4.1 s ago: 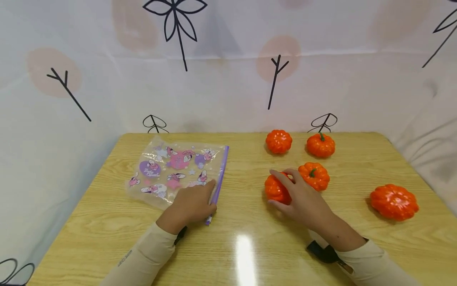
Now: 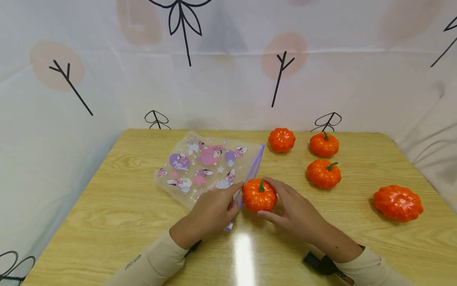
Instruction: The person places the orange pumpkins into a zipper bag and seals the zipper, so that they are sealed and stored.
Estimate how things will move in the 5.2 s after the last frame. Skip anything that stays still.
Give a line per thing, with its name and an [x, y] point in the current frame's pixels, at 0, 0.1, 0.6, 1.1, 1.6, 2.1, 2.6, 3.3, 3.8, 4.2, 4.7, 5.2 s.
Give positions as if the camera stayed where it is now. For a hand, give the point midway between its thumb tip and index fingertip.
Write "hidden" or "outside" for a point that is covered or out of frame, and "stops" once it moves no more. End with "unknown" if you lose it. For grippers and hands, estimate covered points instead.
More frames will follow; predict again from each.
clear printed zipper bag: [210, 173] [210, 173] [219, 172] [228, 172] [231, 174] [233, 175] [232, 175] [231, 176] [229, 176] [224, 176] [221, 175] [218, 174]
small orange pumpkin: [259, 196] [258, 196] [258, 197] [257, 200] [259, 204] [260, 206] [261, 204] [257, 199] [254, 196] [248, 194] [246, 191] [244, 189]
left hand: [246, 195] [247, 194] [250, 192] [254, 192] [258, 195] [260, 197] [260, 199] [259, 196] stops
right hand: [268, 195] [268, 195] [266, 196] [264, 201] [265, 203] [263, 206] [268, 203] [269, 199] [270, 200] [267, 198] stops

